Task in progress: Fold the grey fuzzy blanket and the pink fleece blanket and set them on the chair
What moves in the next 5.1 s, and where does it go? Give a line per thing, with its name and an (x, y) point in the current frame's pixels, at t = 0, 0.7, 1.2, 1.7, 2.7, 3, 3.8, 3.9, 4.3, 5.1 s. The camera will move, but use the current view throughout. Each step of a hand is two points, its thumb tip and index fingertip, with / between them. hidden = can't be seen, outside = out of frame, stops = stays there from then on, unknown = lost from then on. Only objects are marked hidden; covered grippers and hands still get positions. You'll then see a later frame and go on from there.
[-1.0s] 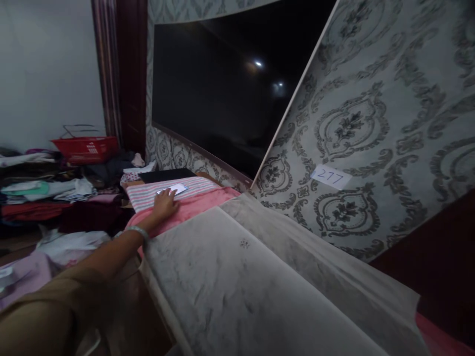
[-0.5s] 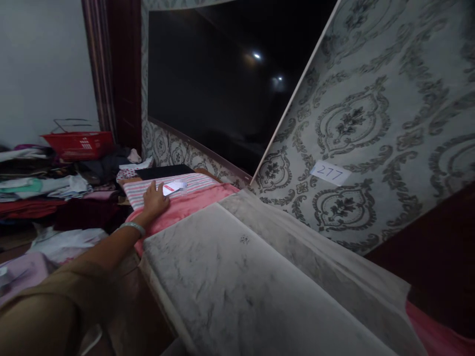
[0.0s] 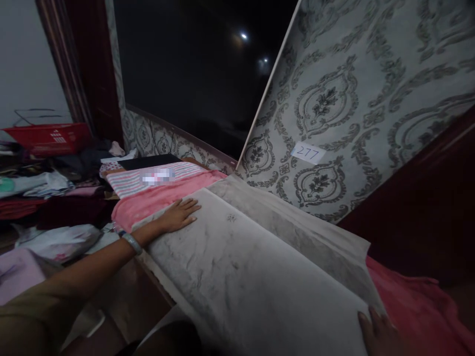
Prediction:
grey fuzzy blanket: (234, 272) (234, 276) (234, 275) (234, 273) (245, 275) (266, 294) (263, 297) (263, 297) (259, 294) (270, 295)
left hand: (197, 219)/(202, 207) (151, 220)/(152, 215) unknown
right hand: (358, 317)/(359, 309) (359, 316)/(361, 306) (360, 316)/(363, 305) (360, 313)/(368, 306) (363, 310)/(370, 306) (363, 310)/(371, 305) (315, 280)/(308, 273) (290, 268)/(281, 264) (265, 228)/(258, 230) (284, 259)/(282, 249)

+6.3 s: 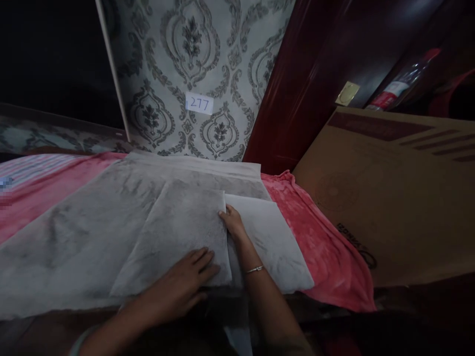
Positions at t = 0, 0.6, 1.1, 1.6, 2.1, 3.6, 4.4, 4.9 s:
grey fuzzy blanket: (211, 240) (212, 239) (213, 238) (211, 238) (211, 240) (209, 227) (195, 235) (203, 235)
left hand: (198, 289)/(219, 270) (173, 252)/(175, 236) (173, 256)/(176, 235) (174, 246)/(181, 233) (218, 216)/(220, 202) (226, 221)/(232, 209) (200, 191)/(210, 198) (201, 202)/(202, 197)
right hand: (218, 212)/(217, 204) (218, 228)/(225, 210) (220, 264)/(226, 232) (224, 253)/(222, 235) (194, 273)/(199, 243) (298, 286)/(295, 290) (219, 238)/(218, 239) (183, 277)/(177, 257)

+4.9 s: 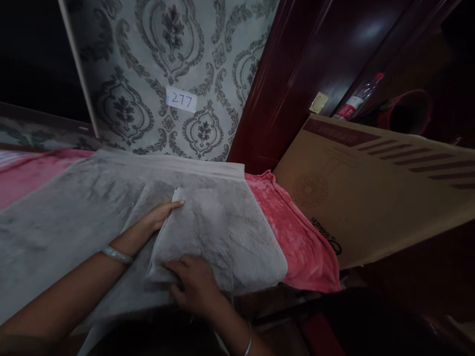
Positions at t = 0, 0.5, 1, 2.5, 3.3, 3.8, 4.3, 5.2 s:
grey fuzzy blanket: (189, 239) (183, 228) (184, 231) (178, 236) (176, 240) (176, 241) stops
left hand: (187, 205)/(187, 200) (165, 200)/(171, 189) (168, 192)/(166, 189) (165, 187)/(158, 187) (157, 192)/(153, 191) (153, 197)/(151, 195) (146, 211)/(151, 192) (174, 240)/(166, 215)
right hand: (169, 286)/(162, 266) (156, 295)/(147, 277) (155, 291)/(146, 278) (136, 304)/(131, 297) (139, 309)/(135, 309) (137, 314)/(134, 311) (138, 316)/(132, 312) (183, 243)/(185, 224)

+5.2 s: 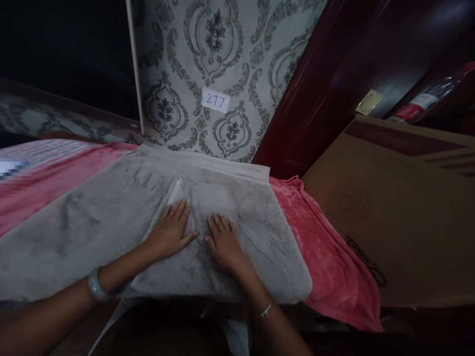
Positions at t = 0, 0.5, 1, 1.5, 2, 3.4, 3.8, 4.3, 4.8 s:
left hand: (197, 232)/(192, 207) (195, 235)/(189, 209) (190, 240)/(188, 214) (177, 195)/(174, 185) (182, 185)/(176, 185) (184, 255)/(189, 227) (176, 246)/(182, 233) (148, 272)/(136, 282) (148, 276)/(129, 295)
right hand: (205, 236)/(208, 219) (204, 219)/(204, 205) (193, 200)/(195, 189) (194, 200)/(196, 189) (195, 200)/(197, 189) (194, 200)/(193, 190) (189, 215)/(187, 201) stops

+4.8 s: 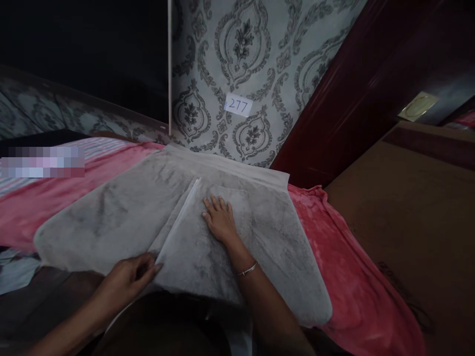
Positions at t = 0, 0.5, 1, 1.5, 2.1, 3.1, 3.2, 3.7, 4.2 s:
left hand: (164, 265)/(147, 279) (162, 265)/(138, 277) (204, 216)/(204, 205) (210, 224)/(213, 207) (207, 219)/(210, 205) (195, 208)/(200, 205) (194, 208)/(199, 204) (201, 206)/(206, 200) (221, 202)/(222, 193)
right hand: (202, 212)/(204, 199) (198, 217)/(202, 202) (216, 213)/(214, 200) (224, 203)/(226, 193) (209, 235)/(209, 215) (195, 233)/(194, 213) (189, 247)/(185, 225) (209, 229)/(210, 211) (209, 228)/(211, 212)

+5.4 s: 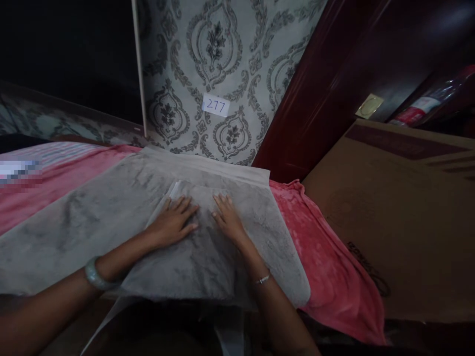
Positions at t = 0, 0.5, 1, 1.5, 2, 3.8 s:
grey fuzzy blanket: (189, 237) (190, 237) (191, 240) (191, 239) (191, 240) (191, 226)
left hand: (193, 224)/(196, 208) (189, 240)/(195, 218) (158, 254)/(172, 234) (123, 265)/(148, 248) (121, 281)/(149, 249) (177, 172)/(177, 179)
right hand: (211, 217)/(210, 200) (205, 220)/(206, 206) (207, 221)/(207, 207) (227, 248)/(221, 233) (243, 292)/(229, 253) (232, 187)/(225, 194)

